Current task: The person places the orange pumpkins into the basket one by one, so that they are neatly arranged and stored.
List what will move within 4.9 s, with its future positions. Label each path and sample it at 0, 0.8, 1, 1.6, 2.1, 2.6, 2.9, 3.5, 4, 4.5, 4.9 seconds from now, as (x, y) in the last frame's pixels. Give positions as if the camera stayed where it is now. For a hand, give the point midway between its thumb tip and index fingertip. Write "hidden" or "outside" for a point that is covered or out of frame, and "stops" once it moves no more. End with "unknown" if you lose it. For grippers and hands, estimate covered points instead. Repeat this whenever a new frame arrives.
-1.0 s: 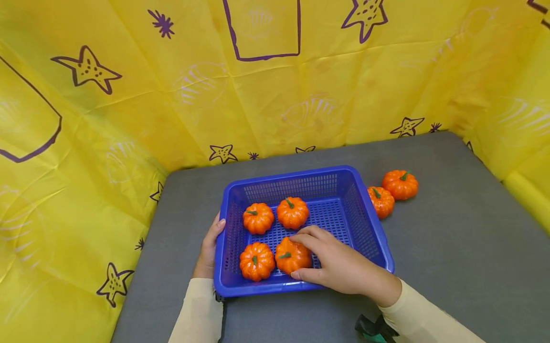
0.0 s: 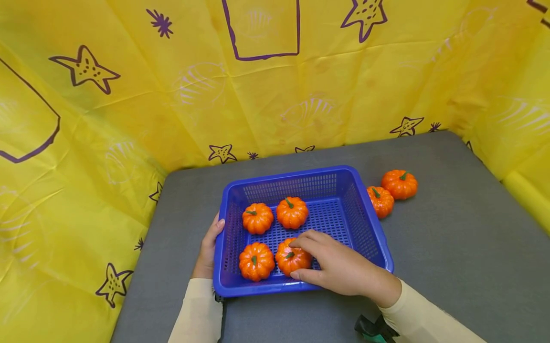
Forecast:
right hand: (287, 265) (288, 270) (290, 269) (300, 256) (312, 240) (330, 218) (339, 207) (364, 185) (385, 171) (401, 166) (403, 170)

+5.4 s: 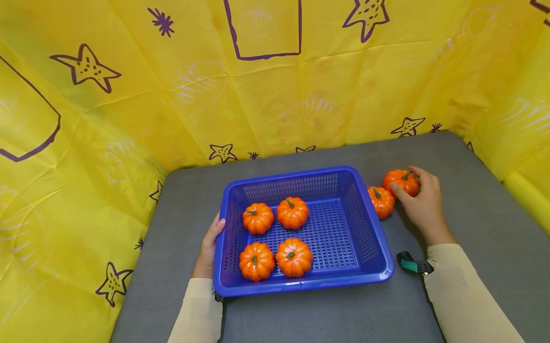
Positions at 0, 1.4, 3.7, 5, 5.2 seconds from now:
small orange pumpkin: (401, 184) (401, 186) (403, 174) (380, 175) (376, 177)
right hand: (402, 176) (401, 183) (405, 175) (384, 181) (380, 184)

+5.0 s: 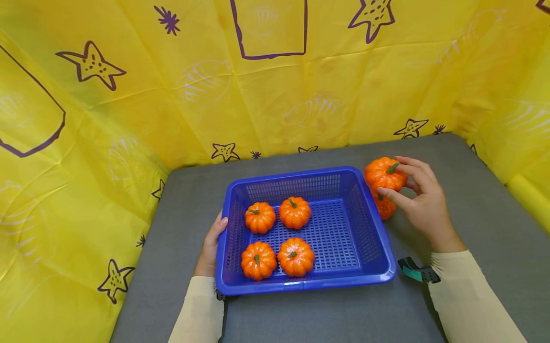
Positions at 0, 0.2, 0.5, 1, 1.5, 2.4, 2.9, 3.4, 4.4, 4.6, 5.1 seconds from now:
small orange pumpkin: (385, 176) (381, 178) (372, 183) (360, 189) (349, 196) (338, 203) (330, 203) (332, 209) (333, 212) stops
right hand: (387, 182) (383, 185) (374, 191) (362, 197) (350, 206) (333, 205) (326, 205) (326, 211) (324, 213) (324, 212) (325, 205)

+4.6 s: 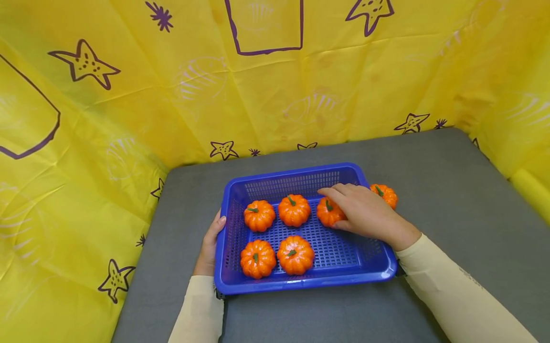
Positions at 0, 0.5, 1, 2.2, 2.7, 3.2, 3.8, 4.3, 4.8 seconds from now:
right hand: (323, 210) (324, 203) (330, 194) (368, 172) (374, 173) (370, 186) (373, 188) (374, 184) (376, 181)

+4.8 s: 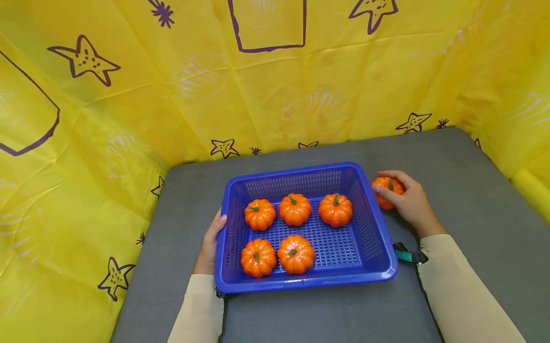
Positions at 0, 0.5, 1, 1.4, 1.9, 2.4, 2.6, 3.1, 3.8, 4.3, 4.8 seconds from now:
small orange pumpkin: (388, 192) (388, 189) (386, 186) (385, 183) (387, 178) (388, 175) (386, 176) (385, 175) (385, 172) (378, 176) (366, 187)
right hand: (377, 180) (380, 176) (384, 174) (382, 174) (386, 171) (387, 168) (385, 170) (382, 170) (383, 169) (376, 174) (363, 188)

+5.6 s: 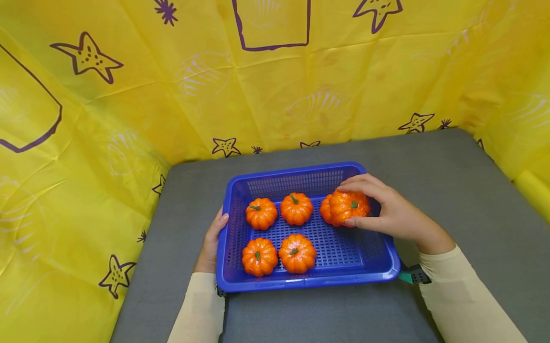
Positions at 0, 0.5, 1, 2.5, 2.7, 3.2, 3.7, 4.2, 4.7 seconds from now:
small orange pumpkin: (350, 207) (346, 213) (345, 221) (345, 233) stops
right hand: (343, 209) (336, 215) (333, 224) (334, 236) (334, 237) (332, 238) (333, 239) (334, 230) unknown

